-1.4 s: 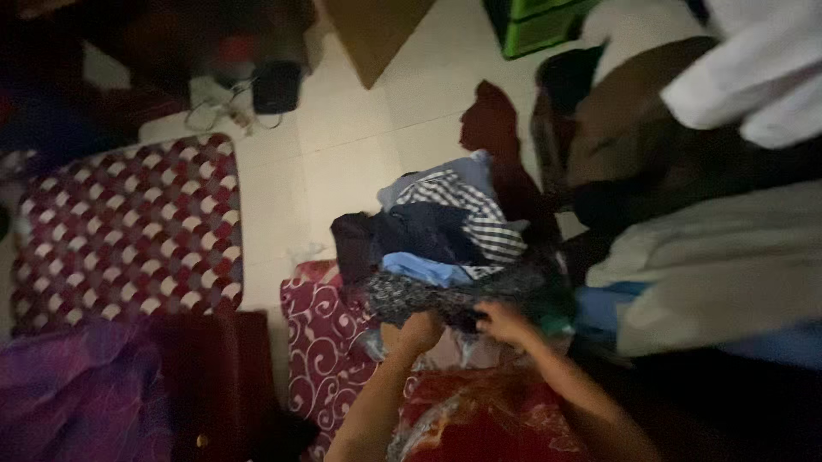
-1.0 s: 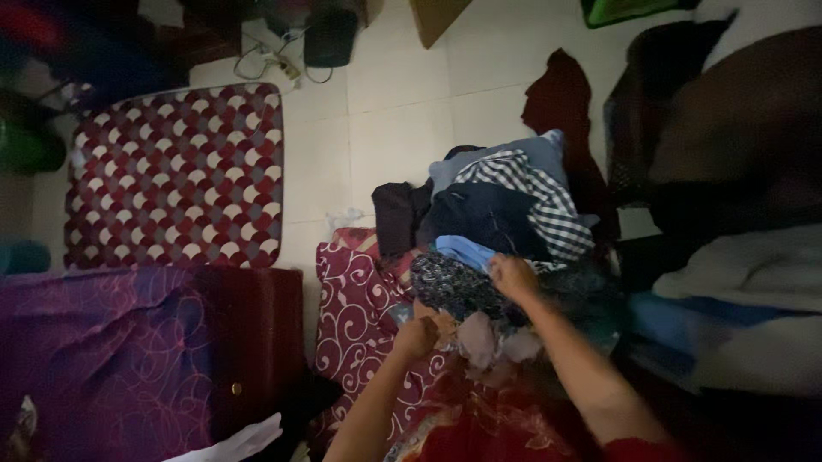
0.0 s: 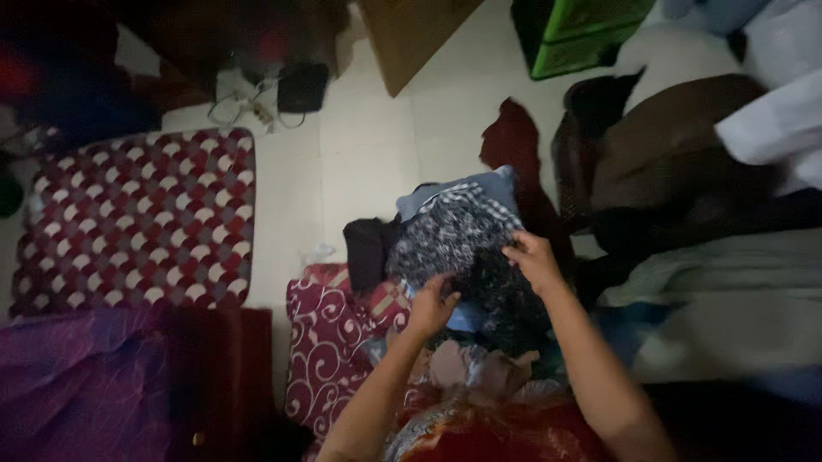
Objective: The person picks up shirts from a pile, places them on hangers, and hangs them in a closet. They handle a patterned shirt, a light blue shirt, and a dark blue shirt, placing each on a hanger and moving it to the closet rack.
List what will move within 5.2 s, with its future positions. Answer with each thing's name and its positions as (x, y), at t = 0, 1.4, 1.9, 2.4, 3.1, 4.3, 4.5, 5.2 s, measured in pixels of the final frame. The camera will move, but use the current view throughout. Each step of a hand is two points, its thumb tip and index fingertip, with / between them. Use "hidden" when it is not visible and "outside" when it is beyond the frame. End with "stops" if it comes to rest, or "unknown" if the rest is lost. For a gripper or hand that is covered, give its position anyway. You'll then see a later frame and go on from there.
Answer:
black and white patterned shirt: (469, 263) (574, 320) (565, 293) (506, 276) (473, 283) (544, 259) (516, 246) (559, 268)
left hand: (457, 294)/(450, 274) (529, 264)/(533, 215) (491, 210)/(486, 198) (387, 156)/(375, 160) (416, 155)/(431, 147) (427, 202)/(423, 201) (357, 122)/(347, 116) (462, 198)/(468, 192)
right hand: (504, 250)/(504, 241) (634, 216)/(620, 212) (593, 272)/(580, 236) (652, 209)/(666, 183) (457, 383)/(444, 343) (666, 179)/(654, 143) (694, 198)/(707, 152) outside

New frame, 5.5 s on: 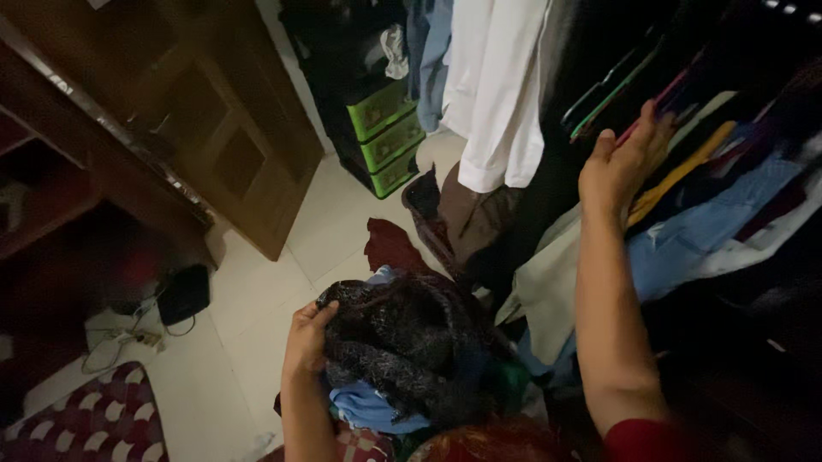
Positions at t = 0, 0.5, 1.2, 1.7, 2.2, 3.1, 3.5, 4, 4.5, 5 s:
black and white patterned shirt: (401, 344) (402, 341) (388, 346) (386, 352) (372, 357) (357, 358) (359, 359) (364, 363) (365, 367) (340, 363)
black plastic hanger: hidden (677, 126) (632, 175) (442, 286) (400, 324) (362, 303) (369, 303) (385, 318) (352, 332) (295, 308)
left hand: (335, 304)/(343, 300) (331, 305)/(339, 310) (306, 311)/(317, 317) (285, 313)/(296, 318) (263, 323)/(274, 335) (327, 322)/(321, 339) (296, 323)/(292, 313) (297, 344)/(295, 329) (250, 362)/(253, 347) (236, 347)/(231, 336)
right hand: (607, 135)/(655, 102) (663, 134)/(682, 111) (603, 176)/(636, 166) (462, 305)/(457, 286) (468, 307)/(455, 300) (427, 320)/(413, 313) (437, 316)/(423, 312) (414, 268)/(399, 262) (360, 313)/(353, 308) (388, 252)/(376, 237)

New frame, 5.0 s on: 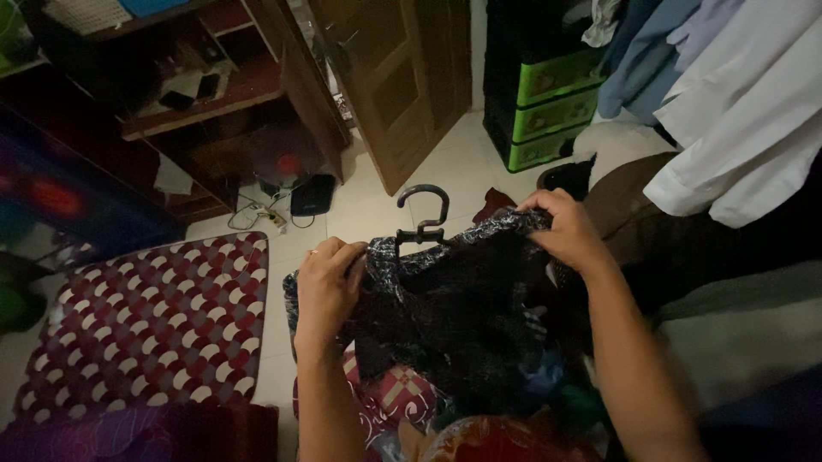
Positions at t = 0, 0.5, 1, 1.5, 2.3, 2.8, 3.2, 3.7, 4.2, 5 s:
black and white patterned shirt: (443, 314) (436, 319) (438, 317) (455, 323) (460, 289) (462, 305) (453, 337) (482, 371) (462, 342) (461, 338)
black plastic hanger: (421, 246) (413, 242) (403, 241) (420, 244) (457, 196) (450, 215) (452, 257) (466, 263) (478, 269) (469, 255)
left hand: (364, 260)/(364, 248) (357, 251)/(354, 240) (348, 263)/(343, 247) (381, 246)/(367, 242) (487, 282)/(479, 263) (437, 300)/(432, 295) (437, 319)/(432, 318) (463, 347)/(457, 348) (475, 362)/(468, 361) (452, 264)/(440, 249)
right hand: (528, 229)/(523, 209) (514, 249)/(515, 229) (507, 234)/(500, 212) (510, 236)/(499, 227) (537, 224)/(532, 206) (525, 241)/(521, 225) (506, 277)/(503, 259) (499, 312)/(498, 299) (522, 291)/(512, 277) (533, 262)/(517, 246)

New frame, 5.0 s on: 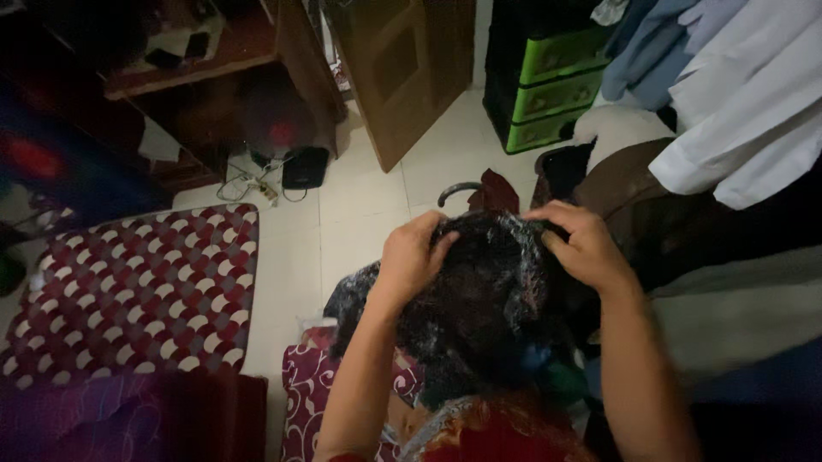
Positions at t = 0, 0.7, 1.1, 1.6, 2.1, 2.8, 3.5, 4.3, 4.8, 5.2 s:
black and white patterned shirt: (462, 308) (469, 315) (463, 306) (475, 302) (489, 216) (485, 206) (485, 222) (488, 174) (507, 223) (509, 230)
black plastic hanger: (475, 225) (482, 238) (450, 225) (449, 216) (572, 68) (476, 82) (445, 139) (571, 41) (539, 108) (541, 128)
left hand: (458, 233)/(446, 218) (462, 253)/(456, 236) (429, 233)/(422, 216) (424, 221)/(421, 201) (357, 223)/(350, 210) (448, 224)/(430, 207) (470, 212)/(470, 207) (429, 239)/(428, 235) (462, 247)/(428, 238) (467, 251)/(463, 250)
right hand: (539, 235)/(524, 218) (527, 223)/(523, 213) (521, 231)/(519, 213) (518, 224)/(514, 217) (635, 143)/(635, 126) (572, 126)/(574, 105) (524, 157)/(524, 144) (644, 126)/(645, 102) (621, 159)/(625, 139) (609, 172)/(615, 152)

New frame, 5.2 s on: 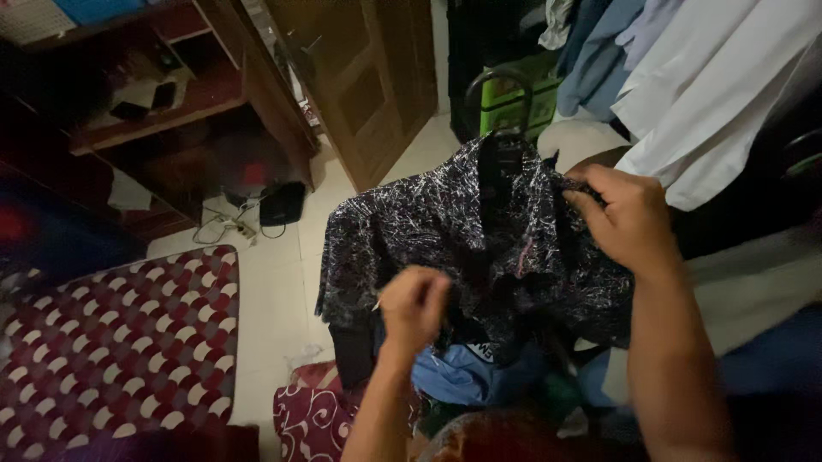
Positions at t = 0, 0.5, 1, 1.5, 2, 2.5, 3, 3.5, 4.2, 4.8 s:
black and white patterned shirt: (482, 250) (461, 261) (448, 263) (443, 268) (416, 292) (448, 352) (450, 335) stops
black plastic hanger: (503, 151) (467, 165) (449, 166) (442, 181) (385, 214) (414, 265) stops
left hand: (444, 274)/(441, 273) (446, 264)/(413, 250) (418, 272)/(407, 266) (442, 298)/(444, 283) (429, 297)/(419, 286) (463, 404)/(444, 414) (442, 348)/(440, 355) (444, 358)/(441, 355) (441, 349)/(441, 347) (444, 351)/(441, 347)
right hand: (567, 189)/(570, 171) (532, 200)/(534, 183) (513, 205)/(513, 185) (508, 211)/(508, 194) (463, 224)/(462, 213) (482, 272)/(471, 261) (442, 335)/(447, 336) (455, 352)/(456, 349) stops

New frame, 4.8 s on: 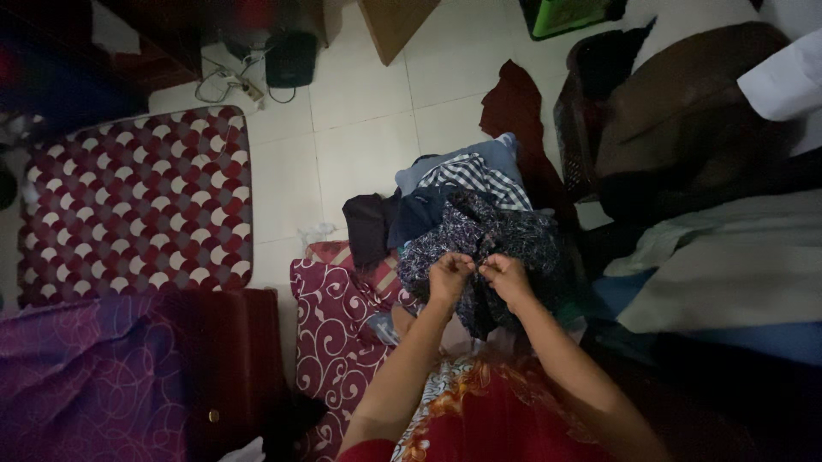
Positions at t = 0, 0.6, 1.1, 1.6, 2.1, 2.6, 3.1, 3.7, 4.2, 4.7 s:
black and white patterned shirt: (479, 254) (480, 252) (482, 253) (483, 255) (484, 264) (480, 285) (504, 272) (515, 270) (526, 287) (555, 255)
black plastic hanger: (465, 203) (465, 203) (465, 203) (465, 203) (465, 203) (465, 203) (497, 207) (614, 208) (620, 243) (802, 190)
left hand: (471, 268)/(469, 264) (471, 261)/(469, 260) (474, 259)/(476, 258) (471, 257)/(460, 253) (470, 273)/(469, 270) (472, 306)/(473, 303) (446, 233)/(436, 212) (472, 208)/(465, 192) (445, 204)/(440, 193) (375, 198)/(362, 173)
right hand: (480, 269)/(481, 270) (485, 266)/(484, 266) (482, 263)/(485, 259) (481, 262)/(483, 259) (504, 247)/(506, 242) (505, 244)/(491, 230) (546, 201)/(536, 187) (589, 148)/(612, 132) (632, 179)/(628, 145) (724, 168)/(737, 131)

